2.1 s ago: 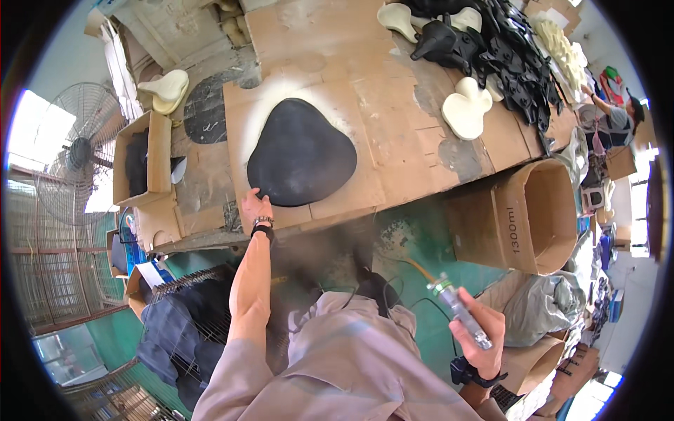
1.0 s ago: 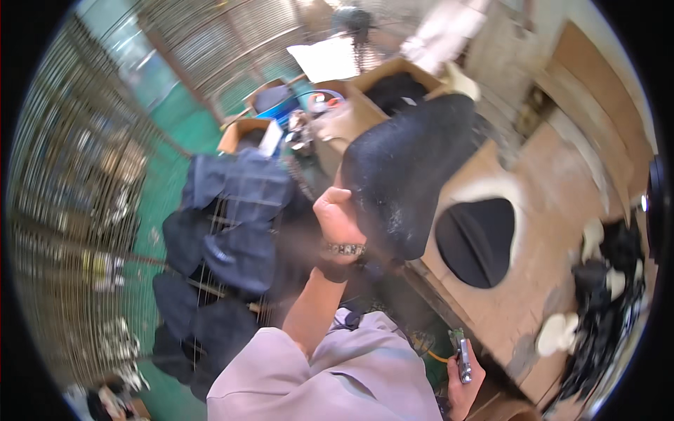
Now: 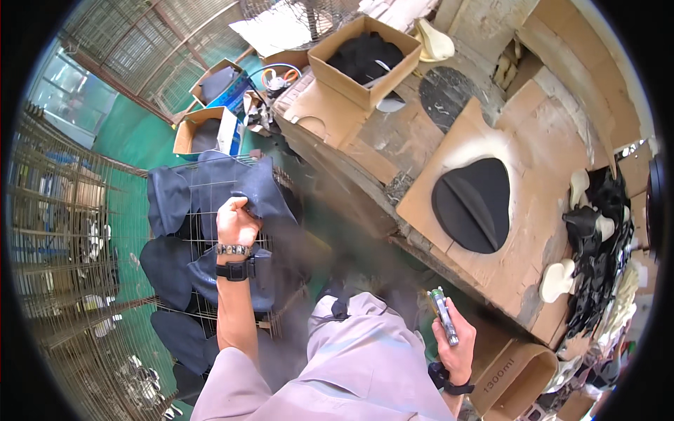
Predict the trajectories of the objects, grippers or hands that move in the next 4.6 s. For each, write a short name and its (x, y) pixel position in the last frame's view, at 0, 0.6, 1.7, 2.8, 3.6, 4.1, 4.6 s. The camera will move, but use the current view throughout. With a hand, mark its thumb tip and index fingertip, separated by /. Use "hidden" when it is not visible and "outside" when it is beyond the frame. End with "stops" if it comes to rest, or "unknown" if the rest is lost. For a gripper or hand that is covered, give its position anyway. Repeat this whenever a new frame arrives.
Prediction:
metal spray gun: (443, 316) (454, 297) (424, 298) (425, 301) (470, 333) (490, 359) (503, 366)
black saddle cover: (265, 205) (216, 150) (203, 218) (203, 218) hidden hidden hidden
left hand: (241, 198)/(249, 193) (174, 167)/(177, 144) (152, 244)/(143, 241) (163, 398)/(162, 395) (419, 248)/(430, 244) (449, 193)/(458, 180) (433, 217)/(442, 214)
right hand: (438, 324)/(449, 300) (447, 306)/(454, 282) (424, 308)/(417, 287) (427, 313)/(422, 288) (467, 346)/(487, 327) (479, 364)/(502, 348) (491, 374)/(515, 356)

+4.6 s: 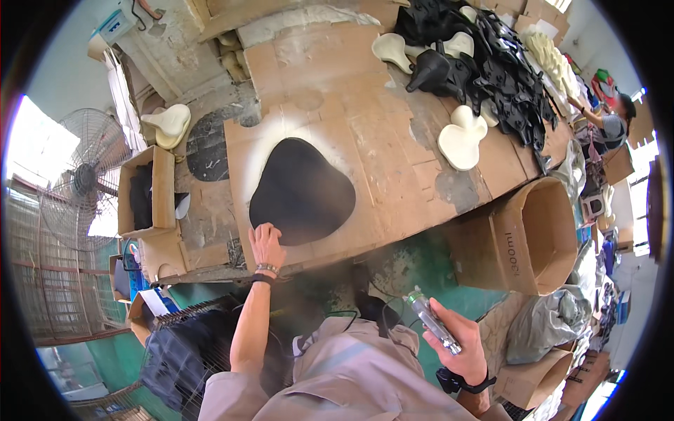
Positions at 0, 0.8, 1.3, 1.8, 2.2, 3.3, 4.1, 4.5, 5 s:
metal spray gun: (432, 321) (400, 329) (449, 324) (437, 302) (425, 326) (424, 321) (435, 335) (427, 324) (385, 281)
black saddle cover: (300, 195) (298, 197) (298, 197) (298, 197) (298, 197) (298, 197) (298, 197) (301, 191) (174, 223)
left hand: (278, 245)/(279, 237) (277, 319)/(277, 311) (283, 263)/(274, 240) (272, 257)/(260, 231) (269, 270)/(255, 246) (280, 311)/(275, 299) (267, 237)/(258, 229) (260, 213)/(259, 212) (161, 268)/(156, 248)
right hand: (427, 336)/(434, 301) (404, 345)/(397, 309) (441, 339)/(447, 308) (429, 318)/(438, 284) (424, 337)/(426, 304) (420, 336)/(425, 300) (424, 355)/(430, 323) (419, 335)/(428, 306) (387, 293)/(381, 272)

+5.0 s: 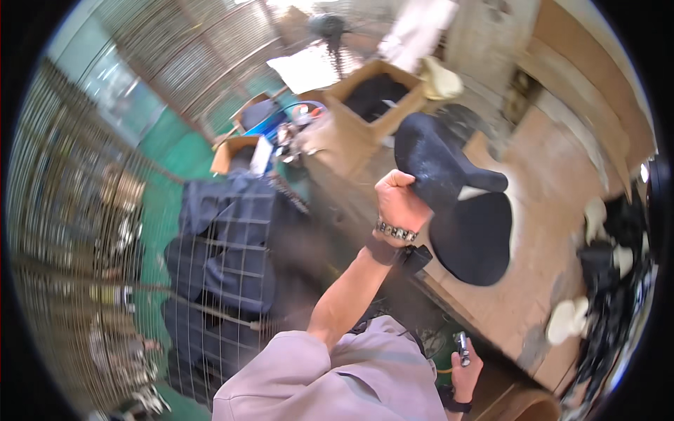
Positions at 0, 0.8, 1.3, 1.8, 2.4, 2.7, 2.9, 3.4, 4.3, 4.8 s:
metal spray gun: (462, 348) (436, 323) (422, 320) (393, 313) (432, 361) (447, 361) (476, 380) (481, 380) (512, 376) (511, 378)
black saddle cover: (440, 163) (214, 171) (203, 205) stops
left hand: (405, 176)/(423, 162) (179, 179)/(183, 164) (178, 234)/(183, 238) (380, 312)/(388, 296) (429, 367)/(450, 364) (425, 345)/(445, 331) (388, 290)/(395, 280) (331, 301)/(330, 300) (412, 255)/(422, 244) (384, 274)/(391, 267)
right hand: (455, 356)/(467, 340) (432, 335)/(435, 322) (419, 331)/(422, 323) (394, 324)/(394, 309) (421, 357)/(429, 341) (437, 373)/(461, 353) (462, 387)/(488, 371) (467, 390)/(495, 365) (500, 380)/(523, 365) (494, 387)/(522, 366)

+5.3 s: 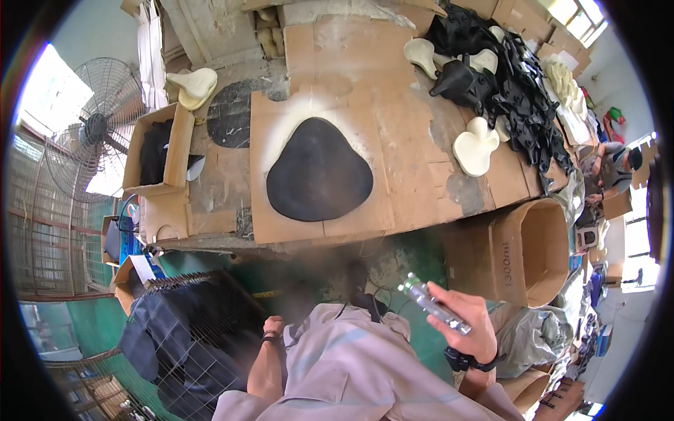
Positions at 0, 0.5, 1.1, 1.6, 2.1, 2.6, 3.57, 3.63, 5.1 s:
metal spray gun: (434, 305) (439, 306) (446, 302) (453, 304) (438, 316) (448, 303) (443, 317) (444, 317) (293, 306)
black saddle cover: (319, 175) (319, 175) (319, 175) (319, 175) (319, 175) (319, 175) (321, 173) (322, 173) (148, 415)
left hand: (281, 320)/(282, 317) (286, 303)/(283, 298) (284, 305)/(282, 299) (283, 298)/(282, 292) (280, 228)/(277, 222) (284, 211)/(276, 206) (290, 198)/(286, 198) (292, 195)/(290, 195) outside
right hand: (434, 316)/(435, 281) (436, 318)/(440, 283) (439, 318)/(447, 281) (444, 319)/(456, 284) (432, 332)/(442, 298) (443, 319)/(454, 281) (433, 331)/(446, 296) (436, 329)/(449, 296) (304, 315)/(281, 298)

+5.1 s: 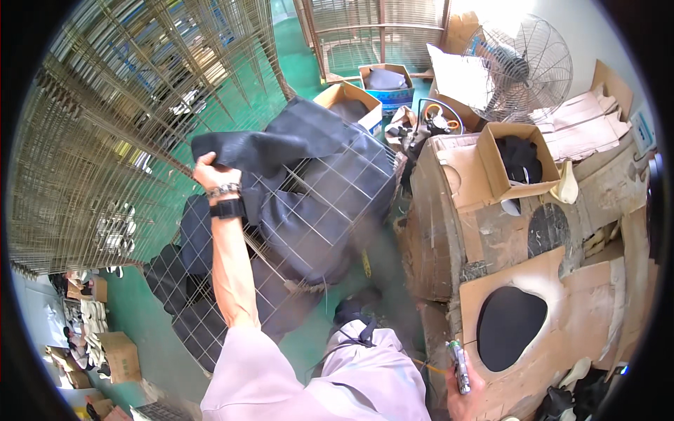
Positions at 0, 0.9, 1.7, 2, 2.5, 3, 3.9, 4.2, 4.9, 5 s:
metal spray gun: (459, 366) (455, 410) outside outside outside outside outside outside outside outside
black saddle cover: (250, 153) (274, 190) stops
left hand: (216, 152)/(218, 141) (411, 294)/(417, 283) (367, 297)/(367, 297) (370, 298)/(369, 294) (379, 295)/(383, 295) (370, 300)/(369, 299) (378, 299)/(379, 302) stops
right hand: (452, 376)/(465, 356) (442, 414)/(468, 401) outside outside outside outside outside outside outside outside

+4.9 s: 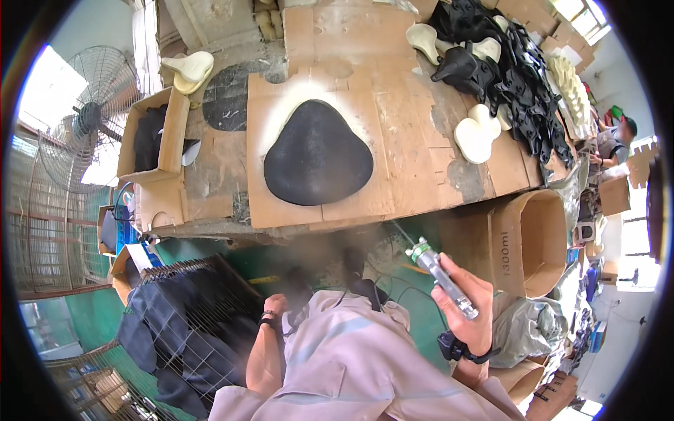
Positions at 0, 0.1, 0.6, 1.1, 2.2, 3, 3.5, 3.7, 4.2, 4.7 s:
metal spray gun: (442, 278) (447, 277) (450, 288) (456, 299) (449, 309) (443, 304) (432, 292) (416, 282) (362, 276) (319, 307)
black saddle cover: (317, 158) (317, 158) (317, 158) (317, 158) (317, 158) (314, 155) (302, 127) (229, 158) (211, 385) outside
left hand: (287, 299)/(286, 295) (287, 300)/(286, 295) (287, 296)/(288, 295) (285, 294)/(286, 292) (284, 199)/(274, 193) (280, 182)/(275, 178) (246, 143)/(254, 120) (190, 208)/(192, 173) (231, 404)/(208, 386) outside
right hand: (436, 295)/(444, 258) (439, 292)/(450, 256) (440, 303)/(451, 268) (446, 314)/(459, 278) (445, 321)/(458, 288) (436, 318)/(449, 286) (427, 306)/(435, 274) (414, 291)/(413, 262) (368, 283)/(347, 267) (330, 313)/(305, 301)

